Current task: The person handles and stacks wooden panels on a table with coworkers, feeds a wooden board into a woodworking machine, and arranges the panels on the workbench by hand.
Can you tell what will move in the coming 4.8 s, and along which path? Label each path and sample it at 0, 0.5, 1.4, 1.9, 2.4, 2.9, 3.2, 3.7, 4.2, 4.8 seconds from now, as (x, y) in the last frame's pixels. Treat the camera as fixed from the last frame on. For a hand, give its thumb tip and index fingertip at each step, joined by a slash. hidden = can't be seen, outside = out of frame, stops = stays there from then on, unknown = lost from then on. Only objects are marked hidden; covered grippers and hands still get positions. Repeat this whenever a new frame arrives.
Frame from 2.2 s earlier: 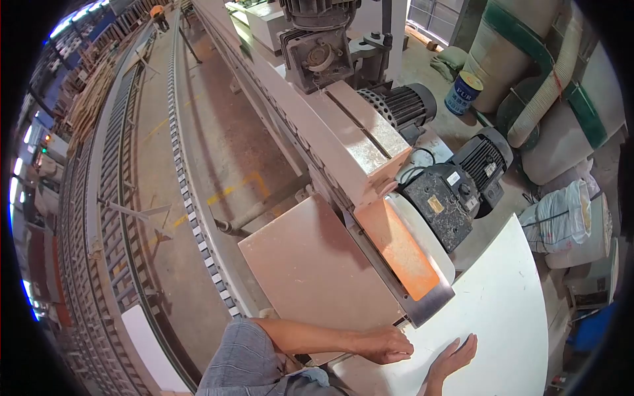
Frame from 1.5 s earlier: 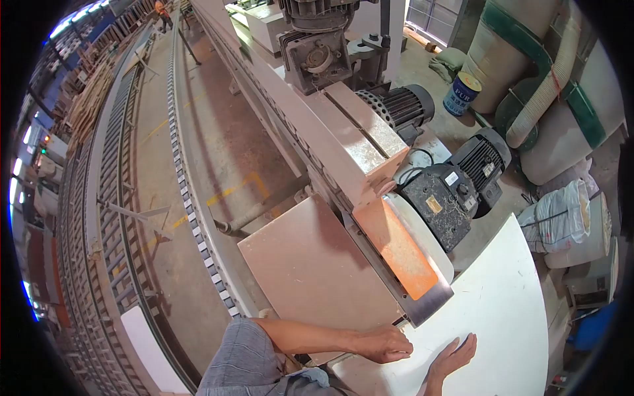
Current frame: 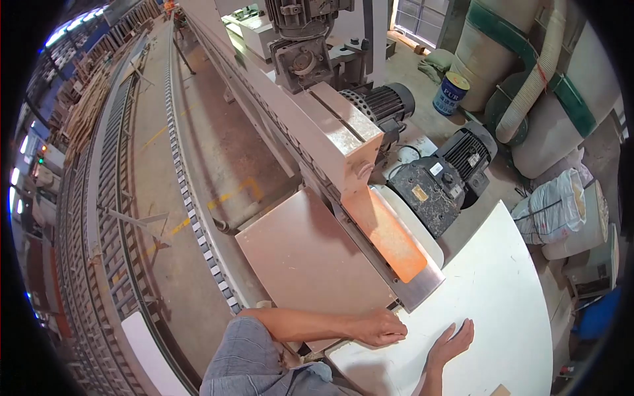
left hand: (402, 338)/(399, 336) (390, 327)/(393, 321) (270, 311)/(240, 305) (258, 317)/(234, 310) stops
right hand: (455, 328)/(469, 321) (455, 330)/(469, 323) (453, 338)/(465, 331) (451, 338)/(462, 331) stops

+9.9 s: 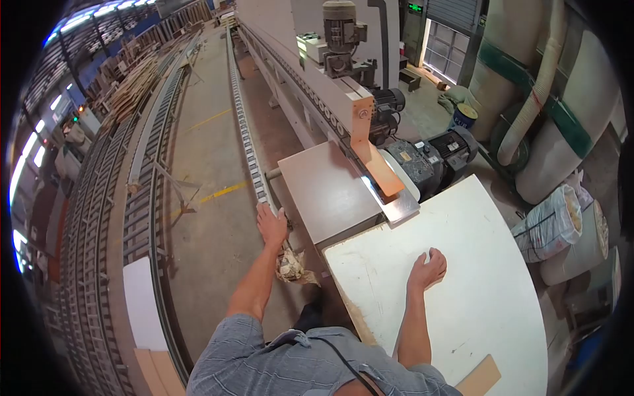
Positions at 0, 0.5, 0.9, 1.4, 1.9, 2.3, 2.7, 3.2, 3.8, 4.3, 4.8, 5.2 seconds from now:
left hand: (282, 211)/(266, 204) (281, 211)/(266, 203) (284, 211)/(267, 203) (283, 211)/(266, 203) (281, 211)/(265, 203) (280, 211)/(266, 204) (349, 226)/(342, 215) (443, 256)/(440, 254) (447, 248)/(444, 249) stops
right hand: (425, 257)/(432, 251) (426, 256)/(434, 251) (431, 252)/(437, 246) (446, 217)/(446, 213) (446, 212)/(445, 208) (446, 211)/(445, 207) (447, 212)/(445, 208) (454, 213)/(453, 209) stops

